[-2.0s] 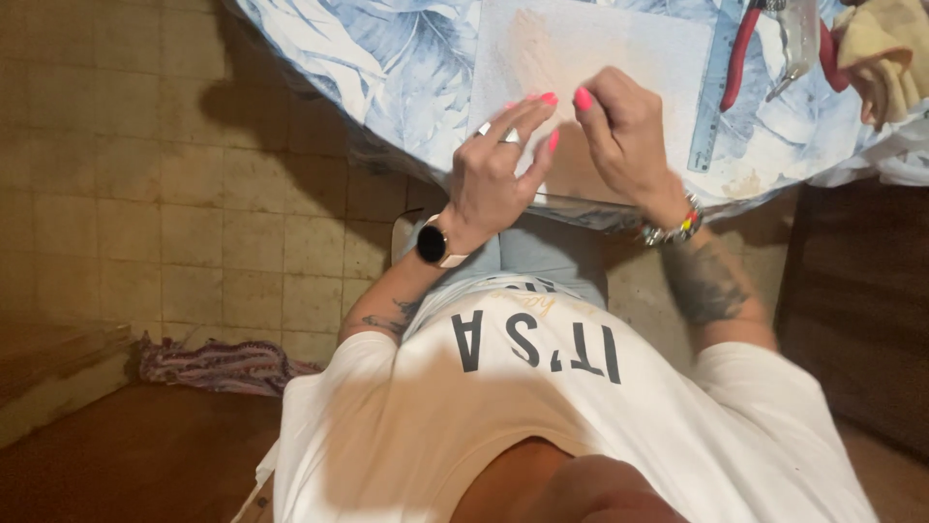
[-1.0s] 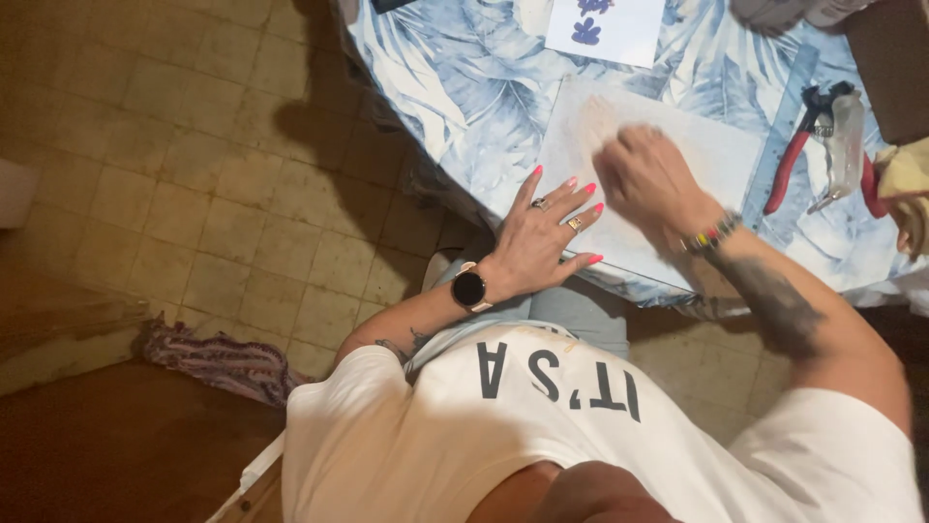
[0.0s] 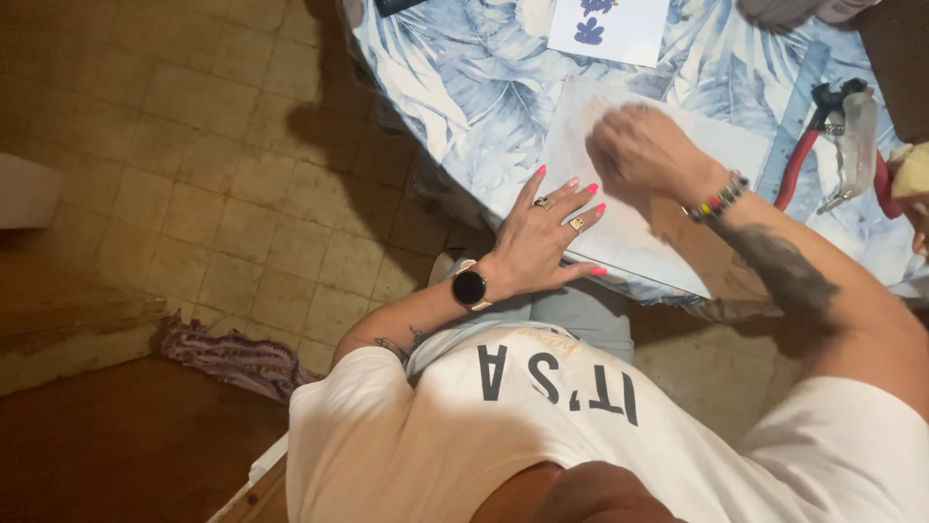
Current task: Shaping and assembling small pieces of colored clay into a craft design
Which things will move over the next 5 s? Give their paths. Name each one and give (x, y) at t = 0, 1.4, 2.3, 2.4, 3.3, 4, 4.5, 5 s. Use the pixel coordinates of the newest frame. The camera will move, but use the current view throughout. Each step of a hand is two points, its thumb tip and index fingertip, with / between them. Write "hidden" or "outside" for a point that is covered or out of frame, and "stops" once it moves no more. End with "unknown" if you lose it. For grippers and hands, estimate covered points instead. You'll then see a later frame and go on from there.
left hand: (602, 271)/(600, 210) (633, 206)/(644, 166) (641, 189)/(653, 167) (636, 188)/(649, 170) (635, 187)/(647, 175) (606, 238)/(610, 200) (606, 259)/(605, 212) (608, 265)/(607, 210)
right hand: (595, 144)/(616, 159) (696, 184)/(695, 205) (661, 169)/(647, 185) (659, 169)/(647, 185) (654, 175)/(644, 190) (631, 156)/(643, 163) (638, 214)/(653, 223) (608, 125)/(614, 134)

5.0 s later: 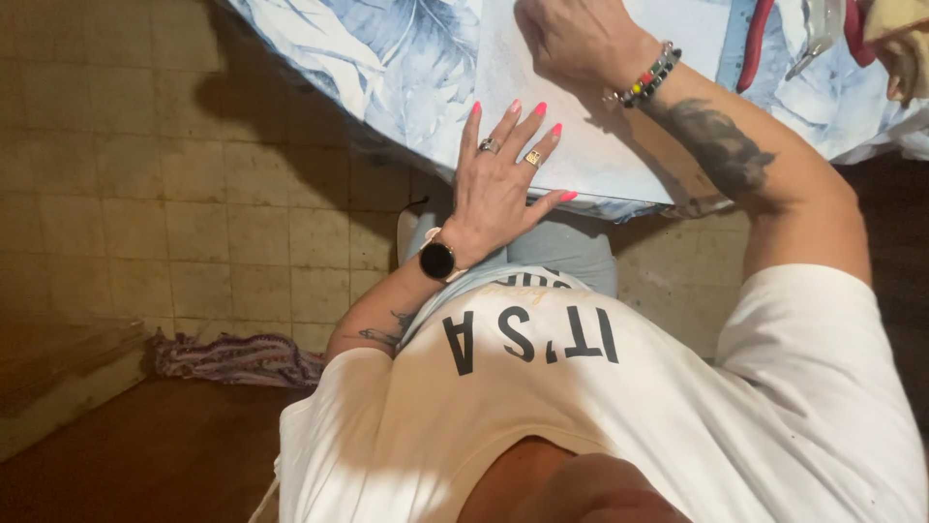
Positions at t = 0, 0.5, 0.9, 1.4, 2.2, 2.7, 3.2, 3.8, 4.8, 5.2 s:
small purple craft piece: hidden hidden (613, 113) (605, 112) hidden hidden hidden hidden (607, 125) (602, 130)
left hand: (570, 194)/(557, 132) (582, 158)/(572, 112) (597, 126)/(610, 101) (593, 122)/(598, 107) (591, 152)/(576, 111) (573, 179)/(557, 123) (579, 186)/(559, 121) (580, 193)/(559, 124) (595, 140)/(607, 112) (593, 146)/(609, 111)
right hand: (540, 27)/(549, 38) (649, 118)/(659, 111) (622, 101)/(615, 125) (613, 101)/(603, 132) (624, 120)/(634, 123) (543, 33)/(555, 48) (624, 130)/(633, 133) (590, 119)/(609, 120) (621, 119)/(599, 137) (615, 126)/(593, 137)

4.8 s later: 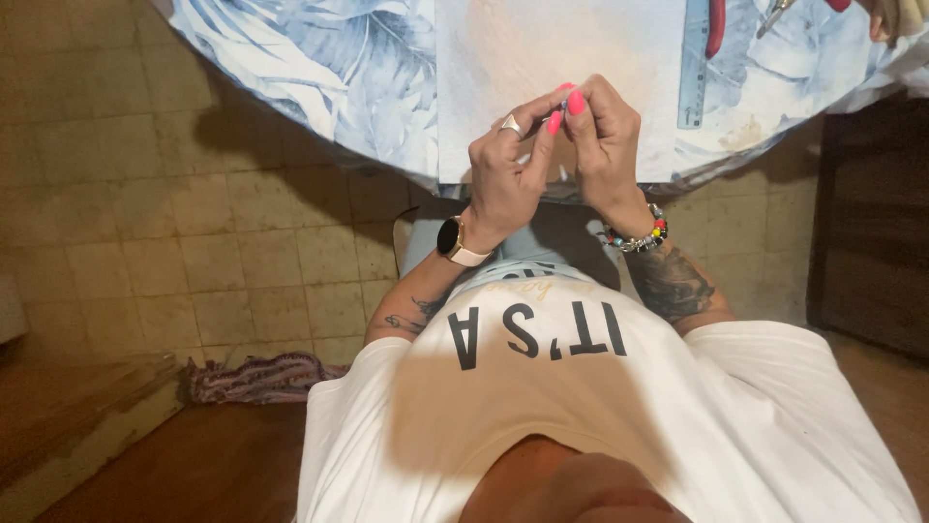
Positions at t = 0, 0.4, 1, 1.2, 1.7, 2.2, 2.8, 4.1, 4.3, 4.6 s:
small purple craft piece: (563, 106) (558, 112) (555, 108) (552, 111) (550, 113) (548, 127) stops
left hand: (552, 123)/(561, 93) (551, 130)/(562, 92) (548, 129)/(549, 97) (544, 127)/(549, 98) (541, 125)/(550, 101) (543, 134)/(553, 107) (543, 133)/(555, 109) (544, 138)/(551, 112) stops
right hand: (574, 99)/(560, 119) (568, 106)/(552, 120) (567, 111)/(548, 127) (564, 116)/(544, 130) (556, 116)/(538, 129) (552, 115)/(549, 142) (558, 112)/(531, 123) (561, 118)/(552, 134) (564, 117)/(553, 136) (561, 118)/(545, 126)

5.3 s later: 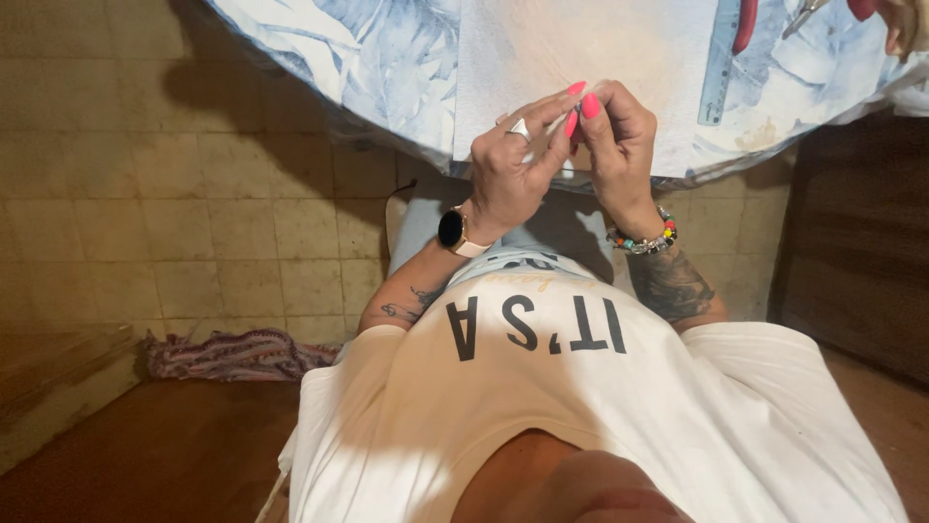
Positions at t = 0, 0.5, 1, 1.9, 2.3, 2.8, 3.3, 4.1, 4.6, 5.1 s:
left hand: (571, 126)/(575, 96) (557, 147)/(545, 111) (561, 155)/(544, 109) (561, 162)/(544, 109) (564, 137)/(560, 92) (577, 124)/(587, 91) (577, 116)/(585, 88) (577, 121)/(583, 92) (572, 117)/(578, 97) (575, 103)/(579, 86)
right hand: (585, 100)/(575, 124) (554, 14)/(581, 25) (575, 106)/(591, 109) (532, 36)/(549, 41) (625, 107)/(621, 106) (603, 96)/(586, 119) (600, 93)/(585, 120) (600, 100)/(580, 127) (594, 105)/(595, 100) (589, 91)/(593, 83)

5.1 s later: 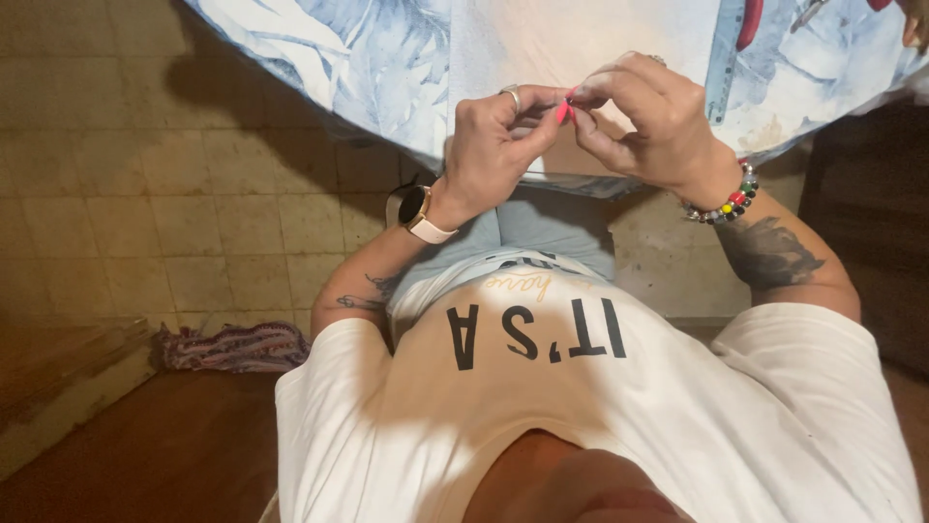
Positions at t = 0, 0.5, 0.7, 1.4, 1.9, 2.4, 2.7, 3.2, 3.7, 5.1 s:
small purple craft piece: (569, 99) (545, 20) outside outside outside outside stops
left hand: (563, 113)/(567, 95) (509, 55)/(514, 21) outside outside outside outside outside outside outside outside
right hand: (577, 102)/(580, 94) (549, 17)/(555, 13) outside outside outside outside outside outside stops

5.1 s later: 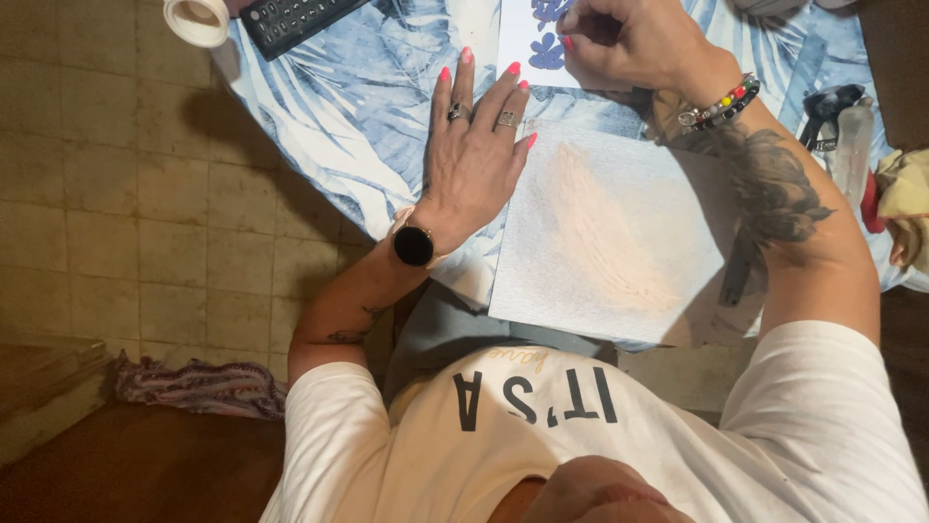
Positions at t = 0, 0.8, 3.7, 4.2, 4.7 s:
small purple craft piece: (560, 30) (562, 28) hidden (625, 215) (665, 351)
left hand: (531, 137)/(524, 85) (531, 138)/(523, 84) (528, 139)/(523, 89) (600, 249)/(621, 217) (665, 361)/(663, 362)

